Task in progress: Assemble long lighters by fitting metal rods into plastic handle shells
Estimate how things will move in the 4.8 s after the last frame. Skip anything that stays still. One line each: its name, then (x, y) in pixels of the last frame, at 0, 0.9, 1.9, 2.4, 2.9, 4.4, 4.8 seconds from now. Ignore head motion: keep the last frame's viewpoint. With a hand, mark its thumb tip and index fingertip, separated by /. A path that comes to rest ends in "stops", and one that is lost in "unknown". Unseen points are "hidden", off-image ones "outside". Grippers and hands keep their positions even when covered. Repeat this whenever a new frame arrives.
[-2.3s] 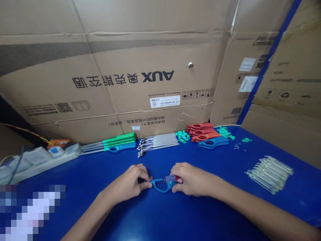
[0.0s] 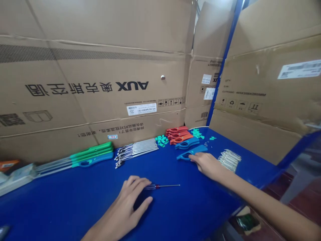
small screwdriver with clear and red handle: (161, 187) (161, 187) (164, 153) (160, 159) (156, 163) stops
blue long lighter with metal rod: (89, 162) hidden (133, 184) (136, 186) stops
right hand: (196, 160)/(190, 161) (186, 160)/(182, 158) (158, 152)/(167, 153) (156, 159)/(161, 157) (154, 164)/(152, 156) (154, 167)/(150, 159) (154, 168)/(150, 159)

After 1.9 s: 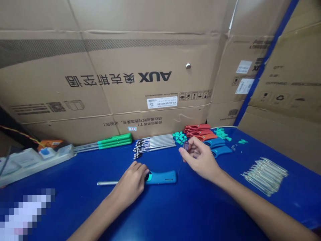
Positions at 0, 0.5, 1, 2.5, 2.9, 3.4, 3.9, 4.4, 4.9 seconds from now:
small screwdriver with clear and red handle: (185, 151) (179, 157) (176, 161) (177, 163) (177, 163) (179, 163) (177, 161) (179, 165) (179, 164)
blue long lighter with metal rod: (150, 178) (154, 180) (154, 181) (155, 181) (154, 181) (155, 182) (154, 182) (156, 181) (157, 182)
left hand: (147, 169)/(146, 178) (151, 172)/(151, 179) (152, 172)/(152, 178) (152, 172)/(152, 178) (152, 172)/(152, 178) (152, 172)/(152, 178) (152, 173)/(152, 178) (153, 174)/(153, 180) (160, 196)/(160, 172)
right hand: (180, 149)/(189, 152) (176, 157)/(182, 156) (175, 162)/(173, 153) (175, 165)/(171, 157) (174, 167)/(171, 157) (176, 164)/(173, 155) (178, 162)/(174, 151) (182, 162)/(173, 155) (178, 164)/(173, 157)

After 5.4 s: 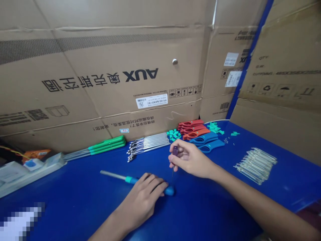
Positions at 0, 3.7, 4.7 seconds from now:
small screwdriver with clear and red handle: (175, 159) (151, 202) (164, 198)
blue long lighter with metal rod: (143, 183) (124, 204) (141, 203)
small green collar: (128, 179) hidden (118, 182)
left hand: (160, 190)/(169, 186) (131, 232)/(127, 194) (149, 223)/(148, 195)
right hand: (169, 158)/(171, 154) (156, 201)/(152, 211) (150, 214)/(157, 205)

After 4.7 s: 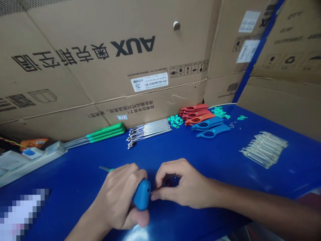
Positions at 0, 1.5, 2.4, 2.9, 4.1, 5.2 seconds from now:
small screwdriver with clear and red handle: (166, 185) (163, 193) (172, 185) (171, 189) (174, 194) hidden
blue long lighter with metal rod: (139, 191) (139, 195) (141, 196) (144, 199) (147, 194) (153, 173)
small green collar: (111, 171) (112, 172) (113, 172) (117, 172) (113, 174) (129, 175)
left hand: (148, 214)/(148, 182) (148, 233)/(147, 187) (151, 232)/(150, 186) (154, 234)/(152, 188) (159, 225)/(154, 183) (160, 176)/(169, 166)
right hand: (150, 201)/(158, 192) (157, 201)/(155, 208) (151, 206)/(154, 199) (155, 240)/(156, 197) (160, 199)/(162, 200) (218, 121)/(221, 125)

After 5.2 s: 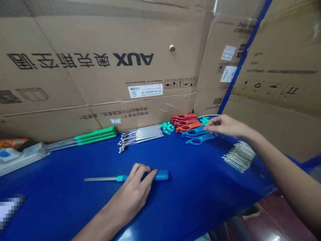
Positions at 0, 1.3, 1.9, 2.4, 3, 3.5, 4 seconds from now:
blue long lighter with metal rod: (143, 177) hidden hidden (198, 171) (149, 172) (149, 181) (147, 180)
blue lighter cover half: hidden hidden hidden hidden (157, 172) (153, 180) (149, 180)
green plastic trigger: hidden hidden hidden (197, 171) (150, 169) (157, 184) hidden

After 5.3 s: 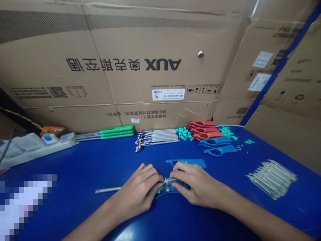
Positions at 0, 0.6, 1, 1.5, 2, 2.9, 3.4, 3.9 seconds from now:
blue long lighter with metal rod: (160, 191) (159, 191) (162, 190) (163, 190) (158, 191) (153, 188) (154, 187) (159, 187)
clear fuel tube: (172, 181) (192, 150) (276, 152) (284, 164) hidden hidden hidden hidden
green plastic trigger: (159, 191) hidden hidden hidden (155, 190) (156, 185) (158, 181) (235, 134)
left hand: (161, 183)/(164, 186) (158, 184)/(160, 189) (161, 186)/(163, 187) (160, 187)/(163, 185) (146, 197)/(155, 180) (150, 180)/(151, 185) (153, 175)/(156, 177) (133, 179)/(141, 172)
right hand: (174, 184)/(171, 182) (196, 154)/(191, 153) (274, 150)/(276, 153) (286, 164)/(280, 165) unknown

